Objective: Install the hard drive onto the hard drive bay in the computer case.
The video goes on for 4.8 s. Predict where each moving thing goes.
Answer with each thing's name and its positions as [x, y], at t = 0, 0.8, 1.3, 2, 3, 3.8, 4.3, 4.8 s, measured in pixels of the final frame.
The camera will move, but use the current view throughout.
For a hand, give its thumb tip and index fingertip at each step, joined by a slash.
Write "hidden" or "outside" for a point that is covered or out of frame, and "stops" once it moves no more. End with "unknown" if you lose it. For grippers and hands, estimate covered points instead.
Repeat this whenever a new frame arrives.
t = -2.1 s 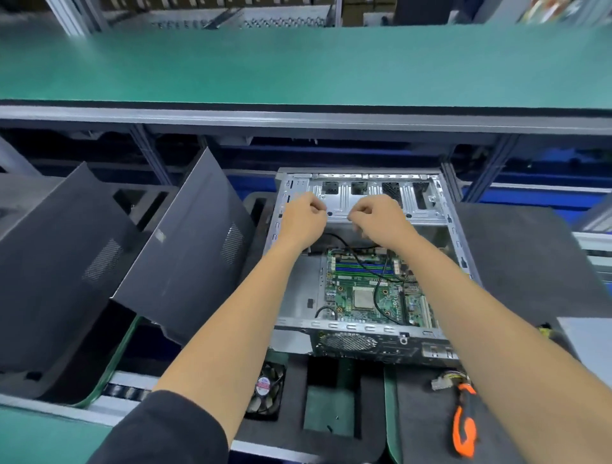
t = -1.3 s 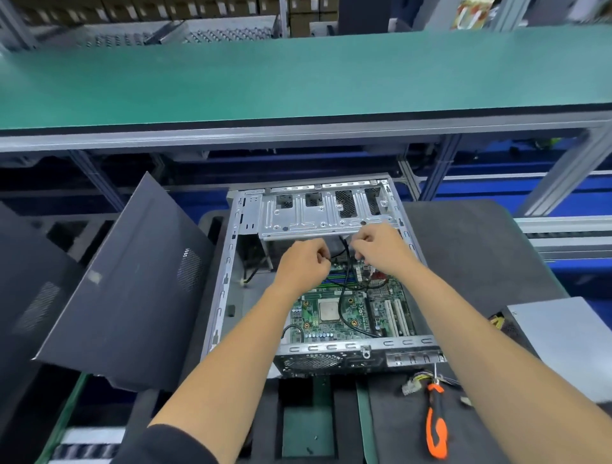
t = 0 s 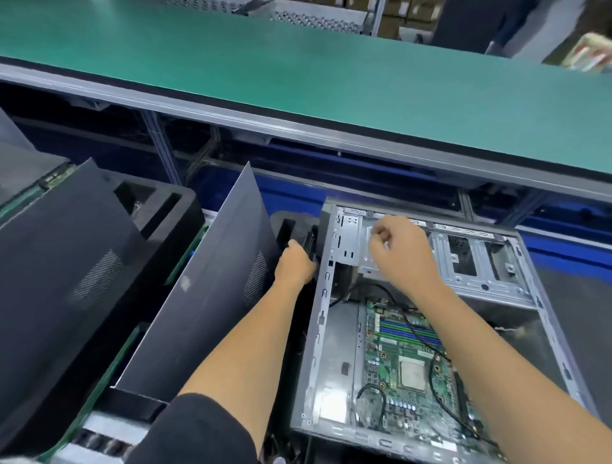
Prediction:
open metal computer case: [435, 335] [418, 339] [415, 333] [419, 334] [475, 346] [491, 338] stops
hard drive in black bracket: [310, 243] hidden hidden hidden [344, 275] [323, 274] [314, 267] [314, 262]
left hand: [314, 260]/[295, 250] [316, 236]/[323, 246] [369, 259]/[322, 240] [331, 279]/[326, 251] [402, 282]/[393, 256] [297, 281]/[306, 271] [295, 280]/[305, 273] [311, 362]/[307, 367]
right hand: [378, 233]/[372, 236] [467, 234]/[476, 220] [502, 282]/[531, 263] [531, 315]/[540, 267] [592, 322]/[598, 295] [420, 273]/[403, 274] [360, 277]/[343, 283] [353, 289]/[343, 299]

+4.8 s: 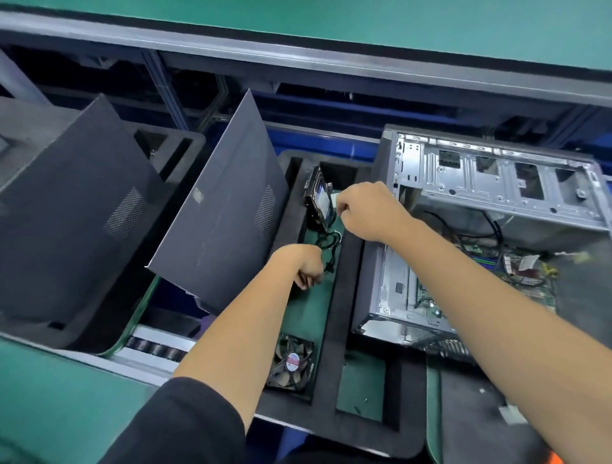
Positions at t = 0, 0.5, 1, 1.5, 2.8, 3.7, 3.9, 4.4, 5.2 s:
open metal computer case: [488, 249] [488, 249] [472, 262] [477, 259] [539, 238] [553, 227] [549, 220] [571, 233] [608, 232]
left hand: [317, 278]/[314, 283] [363, 201]/[361, 218] [391, 202]/[378, 182] [397, 198]/[385, 180] [428, 173]/[428, 166] [440, 167]/[440, 158] [438, 166]/[429, 155] [465, 179]/[451, 164] [512, 168]/[472, 157]
right hand: [352, 205]/[344, 215] [448, 181]/[441, 171] [598, 228]/outside [603, 241]/outside outside outside outside outside outside

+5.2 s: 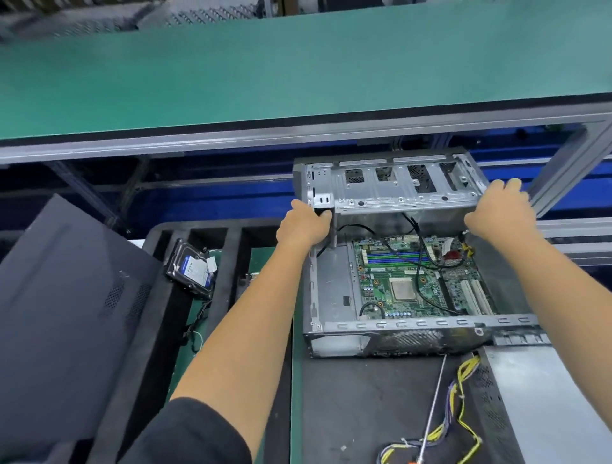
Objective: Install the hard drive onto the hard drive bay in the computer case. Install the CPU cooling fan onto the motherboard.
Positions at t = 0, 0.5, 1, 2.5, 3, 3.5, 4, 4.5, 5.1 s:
open metal computer case: [409, 254] [403, 263] [403, 263] [403, 263] [403, 263] [403, 263] [397, 263] [399, 261] [293, 285]
CPU cooling fan with heatsink: hidden [251, 298] [252, 300] [360, 188] [411, 236] [406, 272] [399, 274] stops
black internal cable: [418, 271] [418, 271] [418, 271] [418, 271] [426, 262] [437, 251] [313, 416] stops
left hand: [325, 210]/[298, 204] [252, 250]/[250, 240] [257, 320]/[258, 269] [375, 209]/[355, 109] [414, 264]/[402, 202] [404, 299]/[414, 240] [344, 231]/[338, 198] [308, 231]/[312, 194] [194, 241]/[205, 208]
right hand: [477, 214]/[496, 194] [298, 216]/[295, 216] [242, 259]/[243, 261] [339, 167]/[339, 176] [420, 220]/[401, 239] [452, 222]/[449, 228] [471, 226]/[497, 201] [506, 229]/[499, 196] [394, 245]/[393, 209]

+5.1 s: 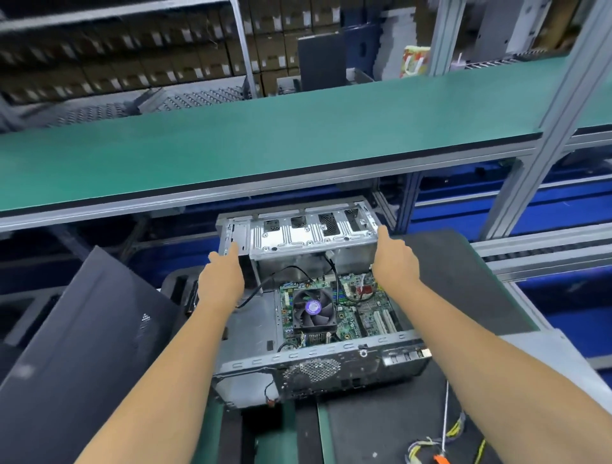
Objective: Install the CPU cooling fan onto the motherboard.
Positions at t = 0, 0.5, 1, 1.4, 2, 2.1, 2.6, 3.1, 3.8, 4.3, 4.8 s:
open metal computer case: [311, 301] [304, 342] [309, 355] [307, 339] stops
CPU cooling fan with heatsink: [314, 311] [314, 311] [314, 311] [314, 311] [315, 370] [317, 371] [295, 358] [293, 356] [305, 368] [299, 343] [320, 367]
black internal cable: [338, 287] [338, 287] [338, 287] [338, 287] [338, 287] [338, 287] [340, 404] [358, 392] [349, 358] [373, 365] [369, 359]
left hand: [222, 272]/[229, 245] [208, 312]/[216, 280] [218, 328]/[222, 300] [282, 317]/[286, 322] [324, 397]/[325, 342] [320, 407]/[323, 342] [298, 386]/[301, 329] [279, 381]/[309, 332] [309, 394]/[317, 355] [311, 362]/[309, 326] [322, 394]/[338, 343]
right hand: [390, 259]/[384, 230] [384, 300]/[384, 265] [388, 318]/[388, 279] [324, 330]/[322, 333] [333, 351]/[337, 346] [334, 344]/[333, 340] [339, 395]/[352, 385] [341, 381]/[352, 380] [366, 337]/[369, 342] [367, 336]/[371, 339] [369, 336]/[372, 338]

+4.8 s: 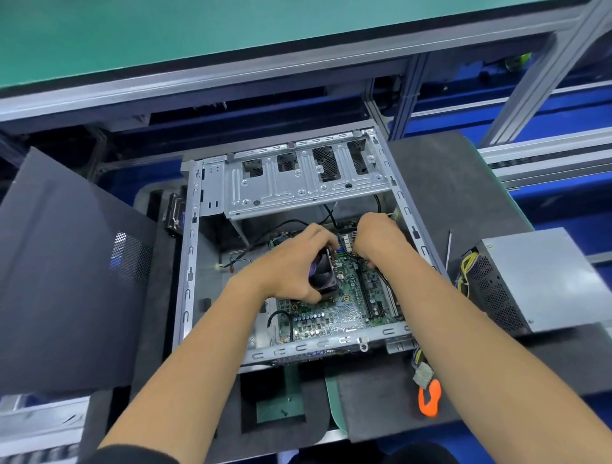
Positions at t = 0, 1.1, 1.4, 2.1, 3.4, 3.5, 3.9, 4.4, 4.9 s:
CPU cooling fan with heatsink: [320, 272] [327, 277] [328, 280] [330, 280] [327, 278] [325, 278] [325, 278] [325, 281] [320, 277]
black internal cable: [368, 264] [339, 217] [339, 215] [339, 218] [369, 299] [371, 293] [373, 283] [367, 302] [367, 302]
left hand: [321, 297]/[337, 249] [332, 304]/[340, 247] [332, 307]/[335, 250] [328, 307]/[336, 241] [322, 309]/[329, 248] [322, 309]/[329, 249] [328, 310]/[330, 253] [339, 309]/[331, 254] [285, 257]/[293, 261]
right hand: [368, 242]/[372, 244] [362, 242]/[367, 245] [362, 242]/[365, 246] [362, 242]/[367, 244] [359, 256]/[357, 266] [362, 252]/[365, 263] [366, 247]/[369, 256] [322, 275]/[319, 253] [316, 287]/[312, 251]

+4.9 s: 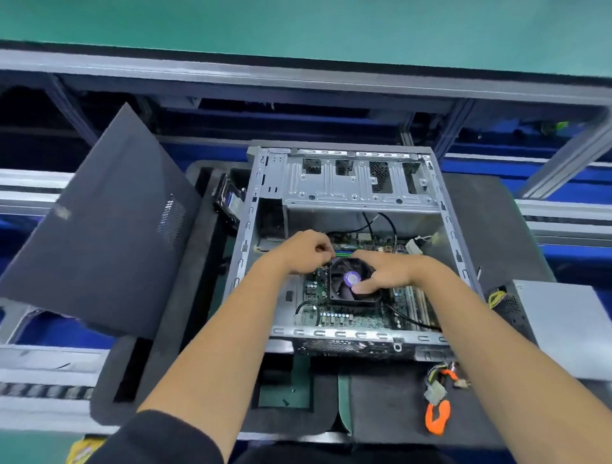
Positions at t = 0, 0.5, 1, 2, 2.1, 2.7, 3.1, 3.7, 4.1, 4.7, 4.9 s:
orange and black screwdriver: [439, 404] [439, 404] [439, 404] [439, 404] [439, 404] [441, 397] [505, 357] outside [522, 24] [489, 103] [501, 93]
left hand: [325, 254]/[332, 259] [333, 269]/[331, 258] [334, 272]/[345, 254] [479, 305]/[477, 308] [480, 312]/[480, 316] [482, 322]/[484, 321] [529, 284]/[528, 290] [548, 188]/[536, 205] [420, 212]/[424, 227] [371, 258]/[378, 267] [379, 263]/[371, 268]
right hand: [350, 287]/[348, 255] [345, 304]/[345, 264] [341, 298]/[342, 237] [473, 351]/[482, 350] [461, 366]/[471, 364] [467, 349]/[457, 346] [514, 331]/[492, 318] outside [473, 63]/[475, 85] [443, 125]/[440, 138] [449, 117]/[448, 131]

